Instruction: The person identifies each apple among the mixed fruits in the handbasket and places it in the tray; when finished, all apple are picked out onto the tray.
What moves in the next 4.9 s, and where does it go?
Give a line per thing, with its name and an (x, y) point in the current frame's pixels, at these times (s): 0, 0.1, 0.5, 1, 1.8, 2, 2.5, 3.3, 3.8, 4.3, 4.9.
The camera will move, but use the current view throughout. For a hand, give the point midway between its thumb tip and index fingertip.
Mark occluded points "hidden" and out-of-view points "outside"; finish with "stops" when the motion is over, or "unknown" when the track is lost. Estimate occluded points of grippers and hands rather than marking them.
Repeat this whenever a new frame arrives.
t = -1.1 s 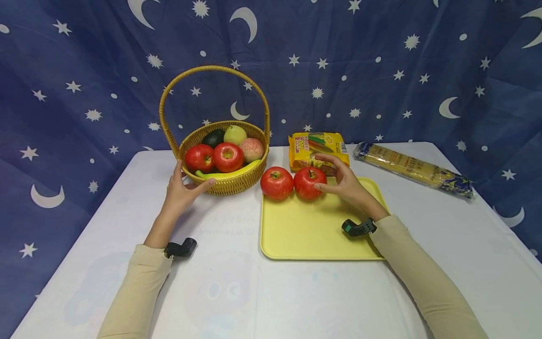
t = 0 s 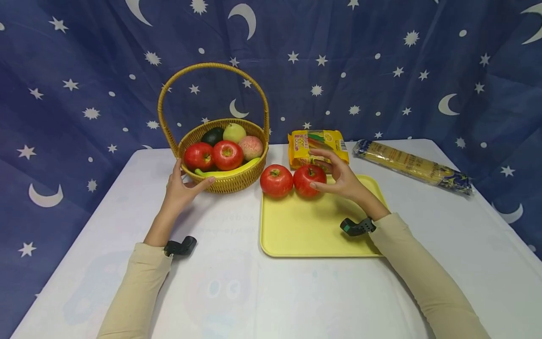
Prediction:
right hand: (310, 168) (309, 167) (300, 167) (283, 165) (265, 166) (258, 166) (242, 169) (230, 162) (224, 159) (221, 155) (222, 153)

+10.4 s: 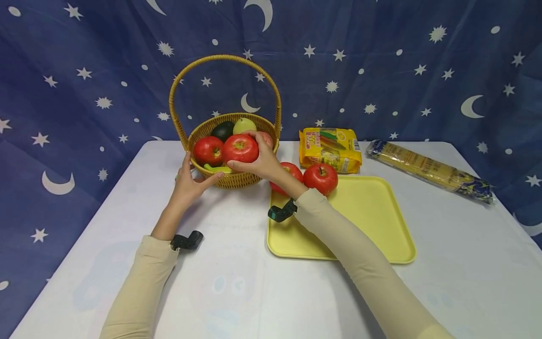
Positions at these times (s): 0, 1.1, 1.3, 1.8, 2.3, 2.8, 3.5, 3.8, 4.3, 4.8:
red apple: (240, 151) (243, 154) (244, 156) (245, 158) (248, 161) (252, 164) (258, 170) (260, 173) (265, 176) (270, 187)
right hand: (237, 147) (236, 152) (236, 152) (237, 153) (241, 157) (245, 161) (253, 167) (255, 170) (259, 172) (261, 182)

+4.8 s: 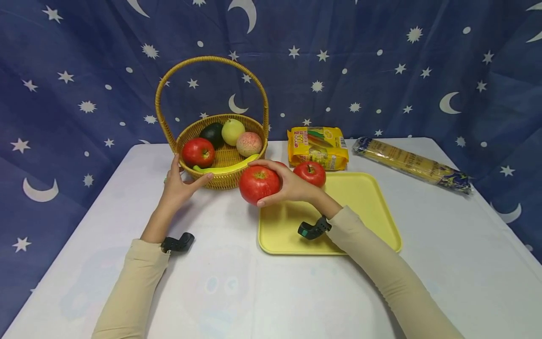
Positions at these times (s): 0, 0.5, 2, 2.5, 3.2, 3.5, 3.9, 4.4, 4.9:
red apple: (259, 186) (263, 192) (278, 211) (280, 212) (280, 211) stops
right hand: (251, 181) (256, 189) (271, 212) (278, 206) (282, 205) (282, 204) (282, 203) (284, 204) (288, 201)

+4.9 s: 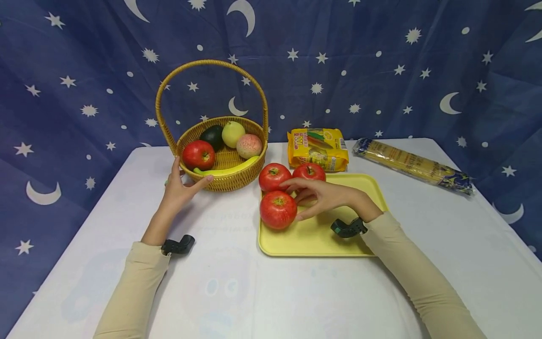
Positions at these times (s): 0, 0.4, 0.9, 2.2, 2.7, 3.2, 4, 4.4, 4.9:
right hand: (288, 202) (290, 197) (290, 193) (275, 192) (259, 194) (247, 192) (226, 182) (219, 172) (212, 161)

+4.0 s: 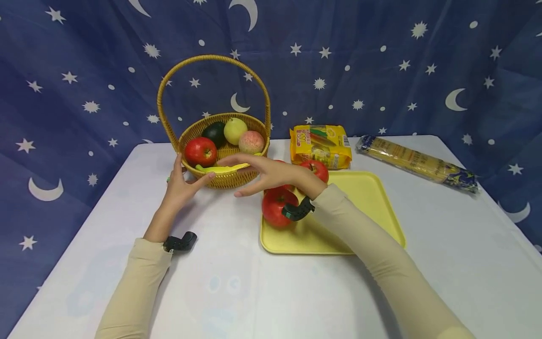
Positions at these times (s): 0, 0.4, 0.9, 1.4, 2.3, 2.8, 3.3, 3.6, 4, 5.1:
right hand: (228, 179) (221, 170) (214, 158) (208, 153) (207, 152) (202, 154) stops

